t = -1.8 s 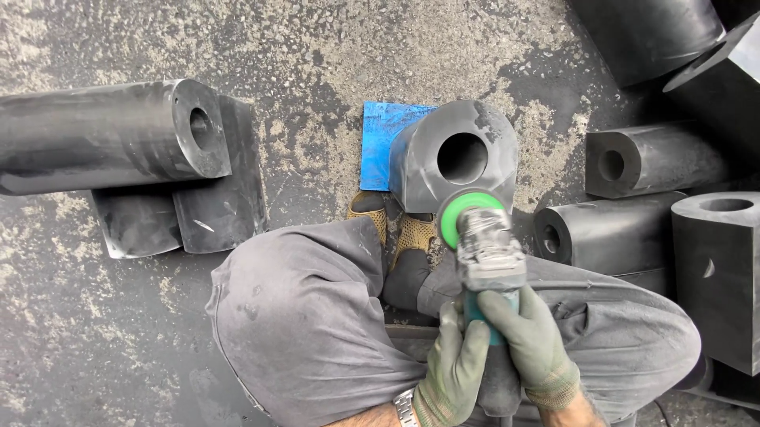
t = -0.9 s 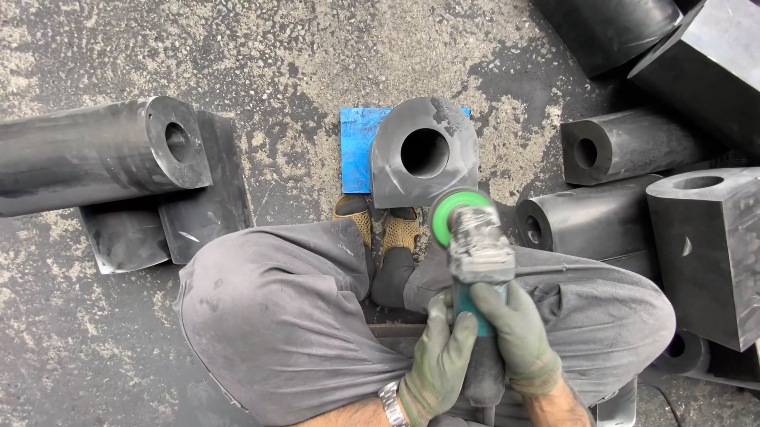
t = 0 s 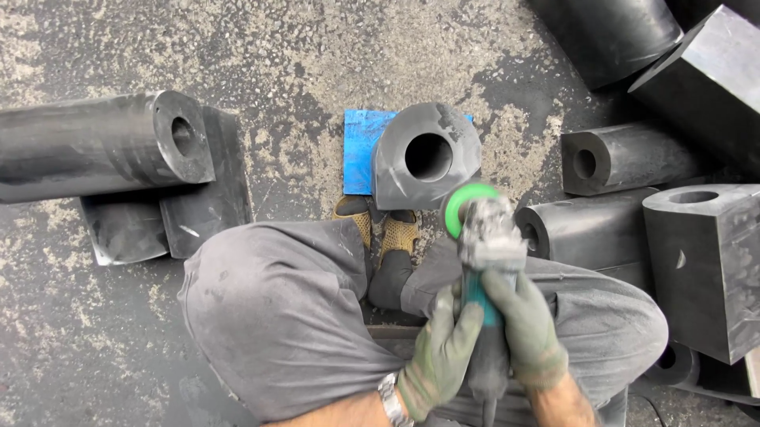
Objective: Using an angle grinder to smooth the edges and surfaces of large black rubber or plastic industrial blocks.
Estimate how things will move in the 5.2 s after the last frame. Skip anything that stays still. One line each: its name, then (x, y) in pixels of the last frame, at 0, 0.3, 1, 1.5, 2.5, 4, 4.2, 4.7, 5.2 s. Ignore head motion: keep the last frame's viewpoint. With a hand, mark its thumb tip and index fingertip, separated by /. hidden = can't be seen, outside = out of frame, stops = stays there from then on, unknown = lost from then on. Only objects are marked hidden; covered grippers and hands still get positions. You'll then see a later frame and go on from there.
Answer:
teal angle grinder with green disc: (489, 273) (496, 302) (544, 307) (488, 313) (484, 294) (466, 283) (450, 274) stops
black D-shaped rubber block with hole: (427, 158) (427, 158) (445, 147) (440, 169) (444, 168) stops
left hand: (474, 308)/(476, 292) (480, 330)/(479, 311) (420, 131)/(425, 97) (444, 146)/(487, 111) (411, 158)/(433, 108) (410, 158)/(431, 110) (413, 156)/(432, 108) (404, 146)/(432, 112) (407, 150)/(436, 113)
right hand: (491, 273)/(472, 271) (499, 302)/(484, 285) (547, 316)/(513, 300) (487, 320)/(465, 313) (477, 302)/(466, 289) (459, 291)/(451, 281) (443, 279)/(435, 270) (437, 270)/(430, 263) (439, 274)/(433, 264)

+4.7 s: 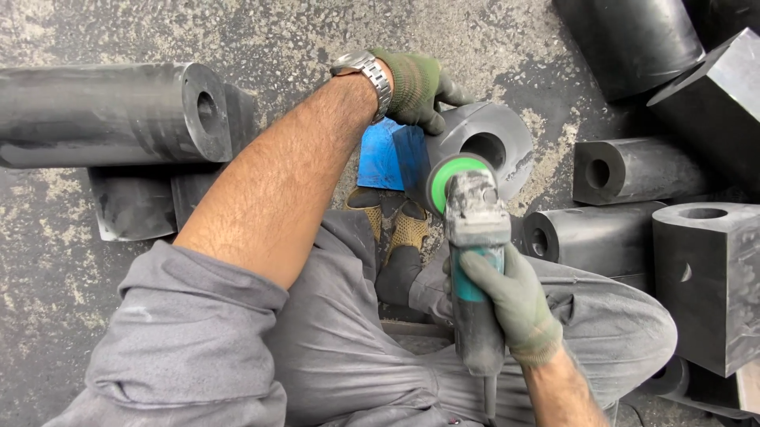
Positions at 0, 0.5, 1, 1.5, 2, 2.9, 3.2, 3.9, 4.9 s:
teal angle grinder with green disc: (477, 251) (476, 257) (491, 287) (486, 296) (499, 291) (495, 293) (522, 286) (531, 274) (538, 268)
left hand: (435, 131)/(465, 98) (438, 134)/(470, 99) (442, 130)/(473, 97) (438, 132)/(473, 95) (439, 129)/(469, 94) (467, 155)/(496, 111) (451, 148)/(495, 108) (422, 166)/(509, 109) (425, 159)/(502, 116)
right hand: (468, 256)/(458, 249) (469, 261)/(459, 251) (486, 294)/(474, 288) (479, 305)/(470, 290) (492, 299)/(483, 286) (491, 294)/(478, 288) (522, 284)/(498, 282) (531, 272)/(504, 276) (540, 266)/(508, 273)

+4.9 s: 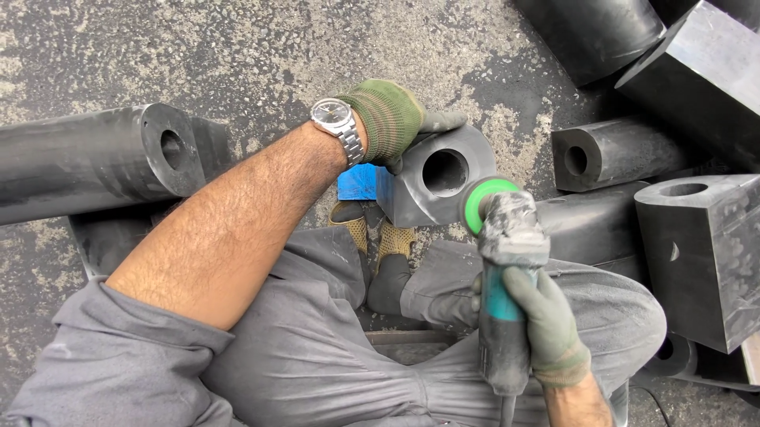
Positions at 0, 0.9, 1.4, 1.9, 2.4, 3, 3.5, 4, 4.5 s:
teal angle grinder with green disc: (509, 273) (448, 279) (452, 269) (454, 266) (460, 256) (470, 276) (461, 270) (451, 300) (452, 295)
left hand: (390, 173)/(461, 122) (435, 126)/(450, 123) (412, 133)/(449, 124) (409, 132)/(453, 118) (403, 125)/(437, 107) (411, 122)/(425, 114) (407, 122)/(420, 120) (403, 117)/(419, 115) (408, 117)/(424, 112)
right hand: (510, 271)/(482, 280) (442, 282)/(434, 275) (445, 272)/(437, 264) (447, 269)/(439, 266) (453, 258)/(443, 252) (469, 278)/(457, 271) (458, 274)/(446, 265) (445, 306)/(436, 295) (447, 302)/(441, 289)

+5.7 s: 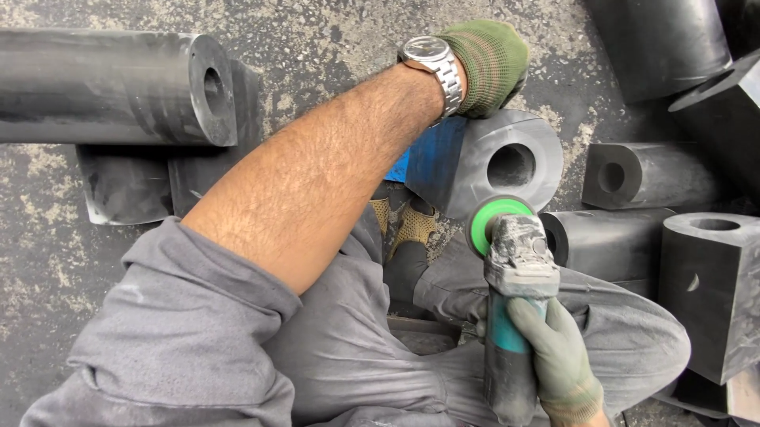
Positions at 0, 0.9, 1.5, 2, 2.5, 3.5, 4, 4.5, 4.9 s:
teal angle grinder with green disc: (518, 299) (515, 295) (531, 306) (476, 299) (486, 300) (498, 287) (495, 276) (612, 308) (489, 309)
left hand: (482, 91)/(492, 85) (480, 100)/(491, 93) (474, 103)/(490, 100) (472, 105)/(491, 101) (472, 105)/(491, 103) (471, 99)/(489, 99) (471, 106)/(491, 100) (481, 115)/(451, 104) (496, 148)/(473, 97)
right hand: (516, 300)/(496, 290) (515, 296)/(493, 286) (532, 305)/(503, 302) (471, 309)/(461, 294) (479, 309)/(468, 293) (492, 292)/(480, 283) (491, 280)/(477, 270) (626, 321)/(589, 285) (489, 322)/(471, 299)

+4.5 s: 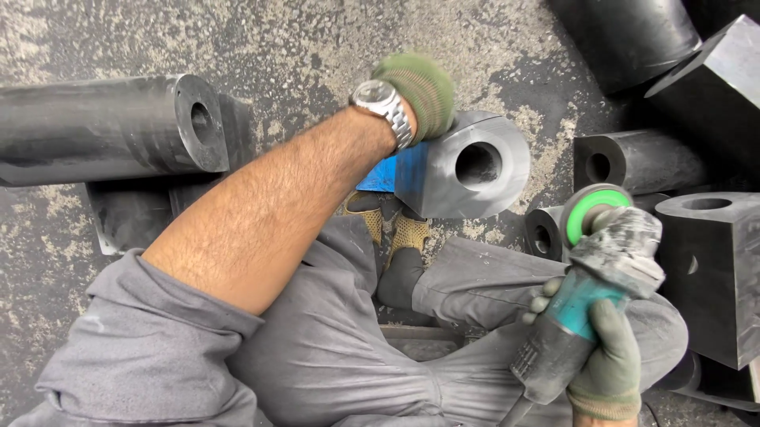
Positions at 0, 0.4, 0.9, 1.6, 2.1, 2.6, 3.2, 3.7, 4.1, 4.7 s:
teal angle grinder with green disc: (594, 291) (474, 303) (498, 298) (510, 294) (508, 287) (496, 294) (486, 306) (546, 306) (464, 301) (444, 288)
black D-shaped rubber block with hole: (468, 165) (473, 154) (473, 160) (472, 161) (463, 160) (442, 168) (452, 167) stops
left hand: (451, 115)/(422, 108) (468, 146)/(442, 99) (460, 146)/(438, 110) (459, 142)/(432, 105) (451, 148)/(443, 104) (440, 161)/(462, 101) (445, 159)/(442, 102) (450, 152)/(442, 105) stops
right hand: (605, 303)/(571, 270) (474, 315)/(457, 294) (498, 305)/(480, 290) (508, 300)/(488, 280) (510, 295)/(491, 281) (493, 303)/(475, 281) (484, 318)/(466, 297) (544, 315)/(518, 297) (454, 312)/(443, 300) (433, 297)/(426, 287)

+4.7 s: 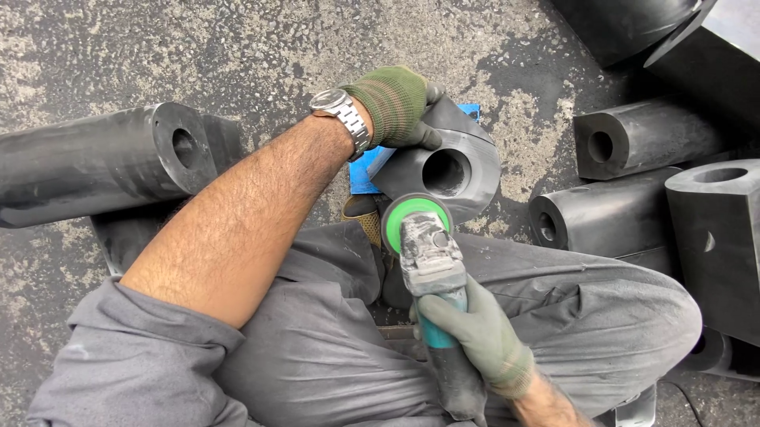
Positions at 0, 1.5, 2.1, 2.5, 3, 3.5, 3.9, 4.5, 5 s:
teal angle grinder with green disc: (437, 292) (473, 305) (481, 304) (469, 302) (473, 309) (465, 310) (474, 310) (465, 318) (482, 295)
black D-shaped rubber block with hole: (442, 166) (440, 168) (440, 167) (440, 165) (435, 165) (425, 172) (424, 186) (430, 175) (433, 164)
left hand: (437, 146)/(431, 103) (437, 149)/(431, 102) (437, 152)/(432, 100) (435, 148)/(411, 124) (426, 160)/(428, 112) (419, 167)/(434, 132) (431, 173)/(463, 144) (420, 155)/(435, 128) (418, 136)/(414, 103)
right hand: (425, 301)/(420, 292) (464, 317)/(454, 306) (474, 315)/(460, 300) (463, 313)/(450, 306) (467, 322)/(450, 310) (460, 325)/(444, 310) (468, 325)/(455, 311) (458, 338)/(446, 320) (474, 301)/(462, 297)

